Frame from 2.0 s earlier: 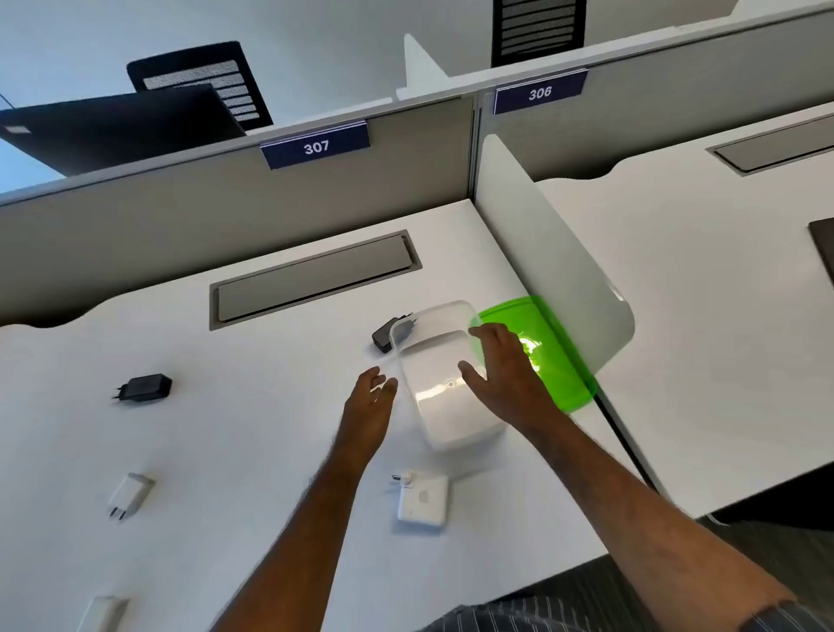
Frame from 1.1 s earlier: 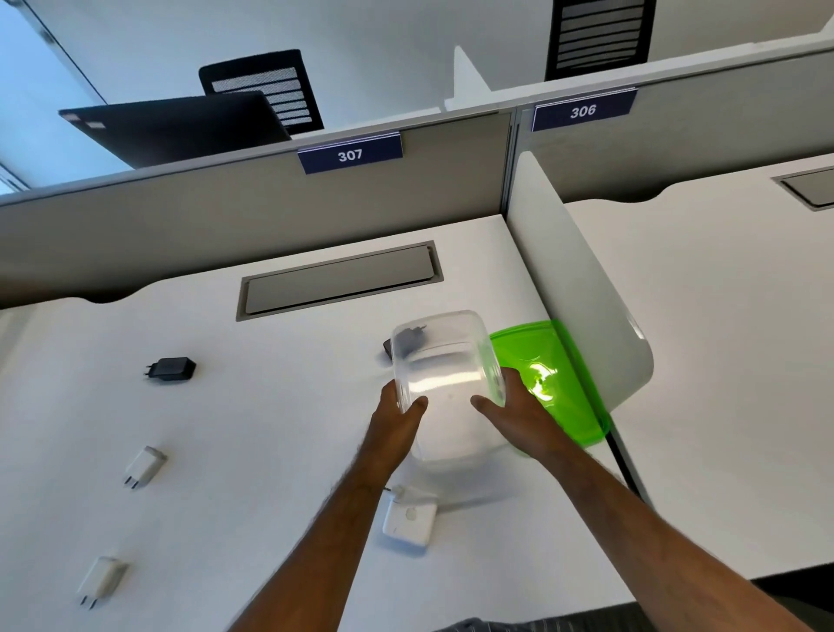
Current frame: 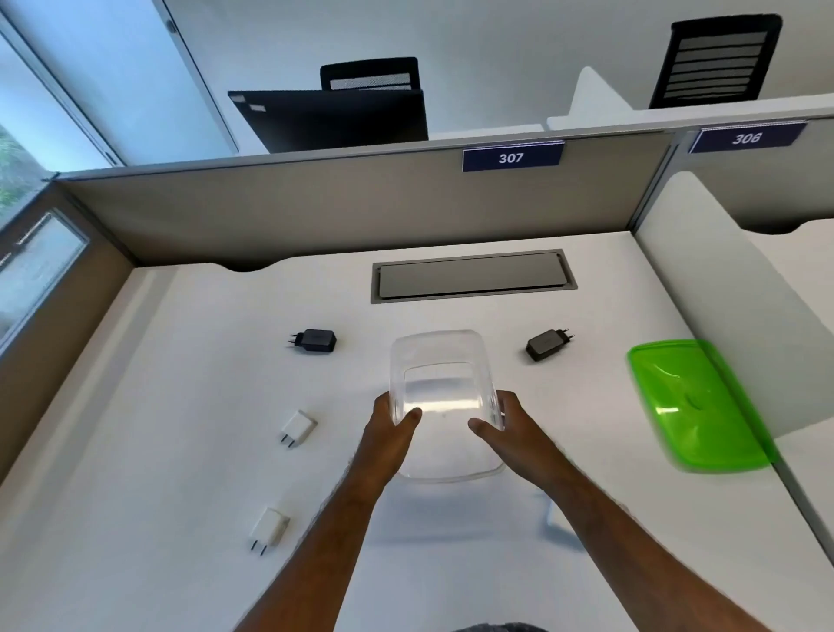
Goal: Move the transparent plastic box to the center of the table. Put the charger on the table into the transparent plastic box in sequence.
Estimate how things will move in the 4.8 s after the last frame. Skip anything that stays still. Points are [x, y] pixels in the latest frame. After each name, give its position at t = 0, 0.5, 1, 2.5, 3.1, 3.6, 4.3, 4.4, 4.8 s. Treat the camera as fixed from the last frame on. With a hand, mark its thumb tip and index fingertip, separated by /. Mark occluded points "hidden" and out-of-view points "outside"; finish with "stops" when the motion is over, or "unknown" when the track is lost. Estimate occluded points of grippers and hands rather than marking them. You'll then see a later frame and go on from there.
transparent plastic box: [446, 405] [426, 431] stops
large white square charger: [558, 519] [558, 519] [558, 519] [499, 433] [412, 469] [412, 479] [410, 482] [414, 483] [420, 481]
left hand: [416, 406]/[395, 391] [395, 439]/[379, 420] [389, 431]/[383, 415] [360, 469]/[344, 431] stops
right hand: [471, 420]/[486, 401] [447, 445]/[466, 426] [464, 434]/[480, 414] [483, 467]/[498, 407] [414, 495]/[411, 454] [409, 492]/[404, 452] [404, 485]/[401, 453] [405, 475]/[403, 445] [452, 399]/[456, 380]

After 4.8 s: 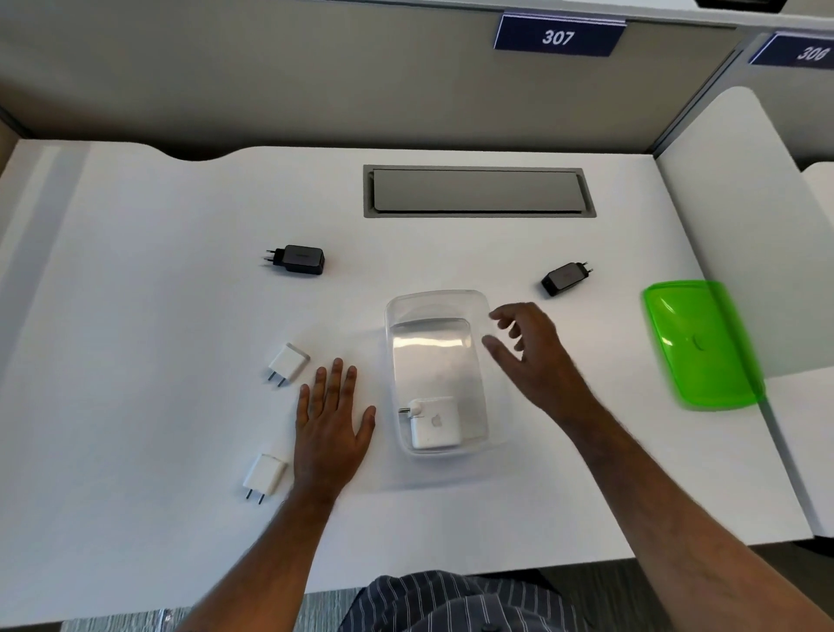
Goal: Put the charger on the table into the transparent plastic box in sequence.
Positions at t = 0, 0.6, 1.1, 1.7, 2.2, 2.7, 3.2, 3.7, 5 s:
black charger: [566, 278] [562, 279] [563, 277] [556, 294] [505, 353] [463, 394] [466, 408] [477, 419] [476, 414]
right hand: [488, 342]/[494, 321] [551, 299]/[574, 267] [546, 296]/[578, 269] [540, 315]/[579, 267] [506, 393]/[495, 332] [493, 415]/[458, 381] [488, 416]/[458, 378] [486, 403]/[467, 383] [312, 265]/[318, 243]

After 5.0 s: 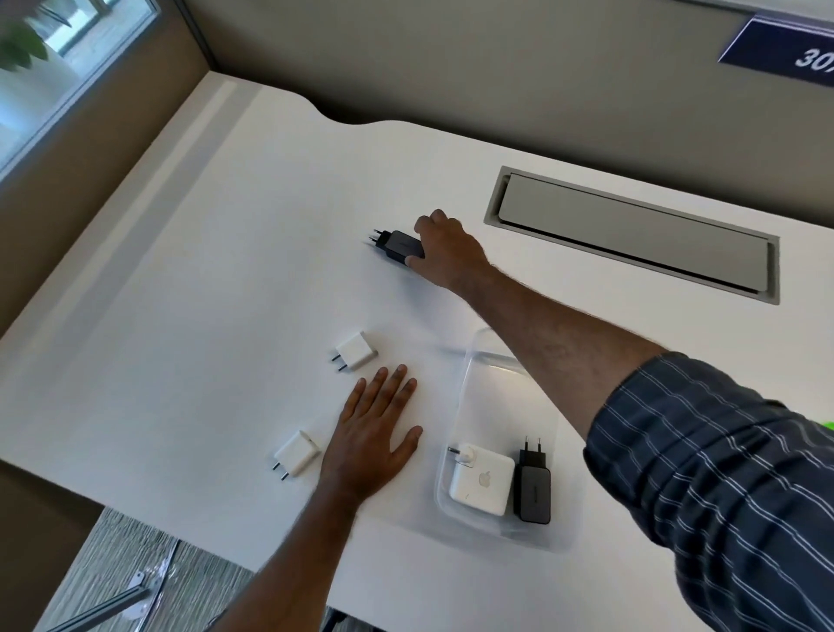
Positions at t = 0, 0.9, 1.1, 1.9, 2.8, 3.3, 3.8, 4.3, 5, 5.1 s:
black charger: [401, 246] [442, 234] [473, 257] [510, 421] [496, 432] stops
small white charger: [354, 351] [354, 351] [354, 351] [354, 351] [354, 351] [354, 351] [354, 351] [361, 338] [440, 299] [474, 307]
right hand: [411, 260]/[425, 238] [453, 260]/[461, 236] [484, 294]/[496, 262] [539, 453]/[548, 425] [509, 423]/[517, 405] [442, 335]/[445, 327] [374, 350]/[361, 318] [375, 345]/[376, 325] [449, 319]/[460, 293] [484, 334]/[499, 308]

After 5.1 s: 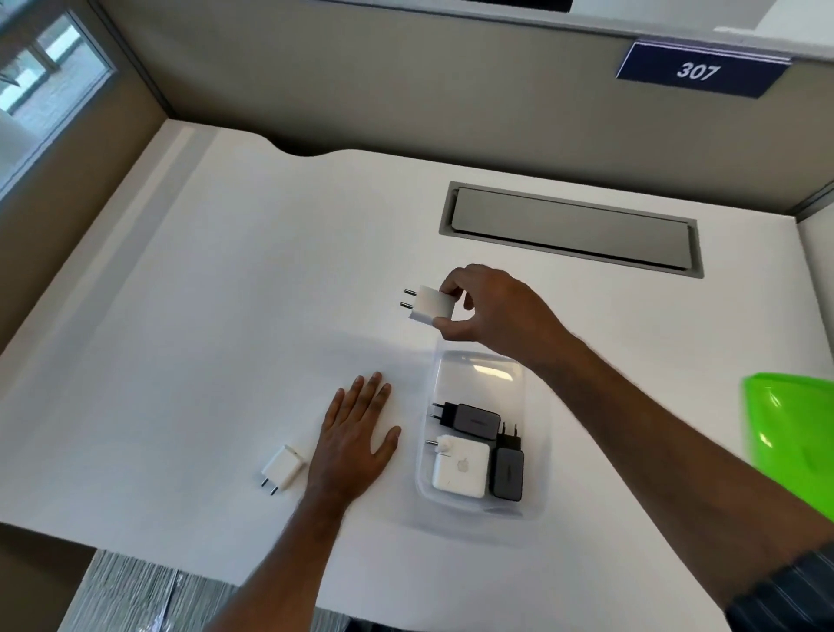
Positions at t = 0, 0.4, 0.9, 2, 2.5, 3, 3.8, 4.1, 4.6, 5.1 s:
small white charger: [431, 306] [493, 350] [470, 381] [457, 388] stops
small white charger: [283, 468] [283, 468] [283, 468] [283, 468] [283, 468] [283, 468] [283, 468] [324, 448] [469, 405] [498, 398]
left hand: [392, 427]/[382, 383] [392, 429]/[383, 383] [392, 428]/[382, 383] [390, 429]/[382, 387] [320, 429]/[314, 385] [227, 462]/[215, 421] [229, 464]/[214, 422] [240, 461]/[229, 420] [313, 432]/[312, 395] [355, 429]/[351, 389]
right hand: [442, 328]/[453, 304] [499, 375]/[508, 349] [475, 394]/[487, 372] [469, 397]/[472, 384] [390, 428]/[391, 414] [298, 489]/[282, 447] [285, 490]/[274, 455] [311, 478]/[318, 431] [469, 432]/[472, 396] [532, 430]/[515, 398]

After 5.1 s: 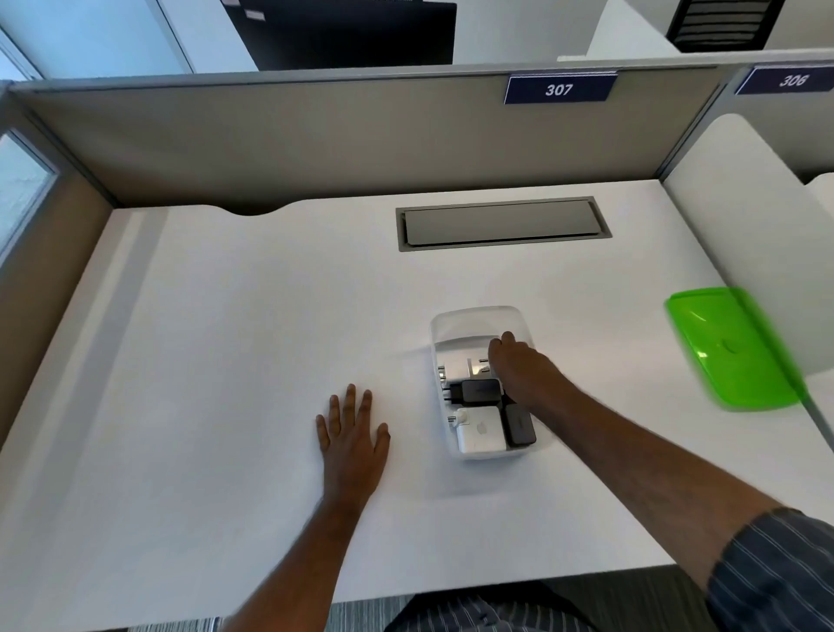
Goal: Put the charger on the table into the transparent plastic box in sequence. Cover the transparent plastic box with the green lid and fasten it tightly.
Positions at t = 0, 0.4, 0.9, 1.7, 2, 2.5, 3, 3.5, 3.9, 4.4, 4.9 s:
green plastic lid: [734, 348] [734, 348] [734, 348] [734, 348] [734, 348] [734, 348] [721, 349] [723, 343] [737, 318] [695, 311] [615, 352]
left hand: [379, 429]/[364, 398] [380, 430]/[364, 398] [400, 391]/[383, 358] [573, 353]/[555, 316] [653, 362]/[629, 327] [735, 377]/[687, 347] [729, 347]/[690, 328] [713, 342]/[701, 325] [722, 328]/[718, 300] [674, 318]/[687, 300] [559, 346]/[579, 331]
right hand: [527, 378]/[505, 358] [518, 373]/[502, 362] [505, 369]/[508, 351] [672, 379]/[673, 364] [738, 387]/[732, 373] [784, 402]/[800, 389] [775, 408]/[790, 389] [788, 409]/[793, 386] [819, 372]/[829, 350] [796, 350]/[769, 341] [677, 337]/[659, 327]

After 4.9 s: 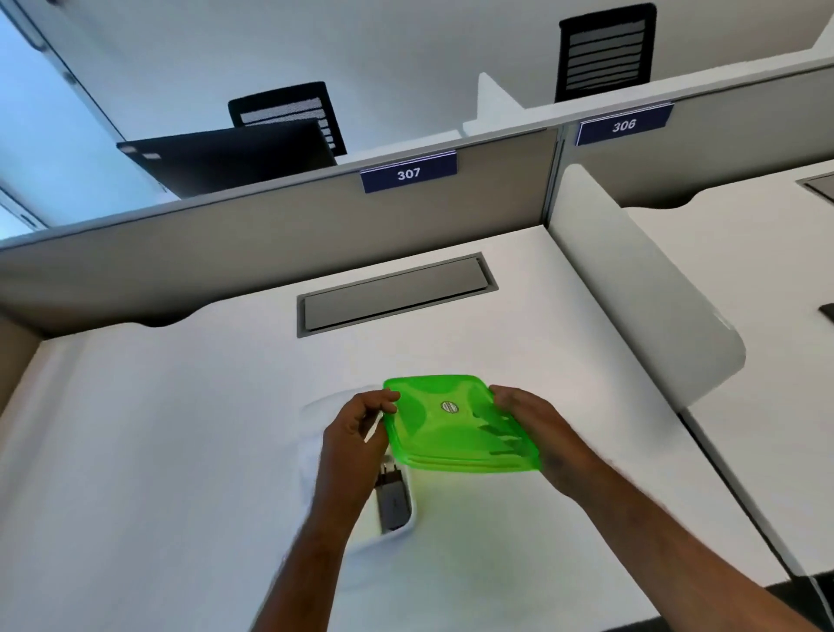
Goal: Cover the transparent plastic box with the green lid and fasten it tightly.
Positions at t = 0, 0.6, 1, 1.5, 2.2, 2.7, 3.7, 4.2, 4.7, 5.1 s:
green plastic lid: [456, 421] [364, 459] [355, 464] [357, 465] [363, 469] [361, 468] [359, 465] stops
left hand: [381, 431]/[386, 416] [289, 465]/[293, 432] [287, 430]/[288, 417] [299, 419]/[299, 408] [305, 418]/[304, 407] [306, 418]/[304, 407] [315, 437]/[302, 415] [316, 518]/[304, 537] [322, 536]/[318, 561] [321, 538]/[315, 565]
right hand: [494, 403]/[482, 394] [387, 435]/[391, 406] [369, 435]/[375, 402] [383, 428]/[383, 415] [365, 380]/[370, 387] [352, 391]/[355, 387] [344, 454]/[355, 413] stops

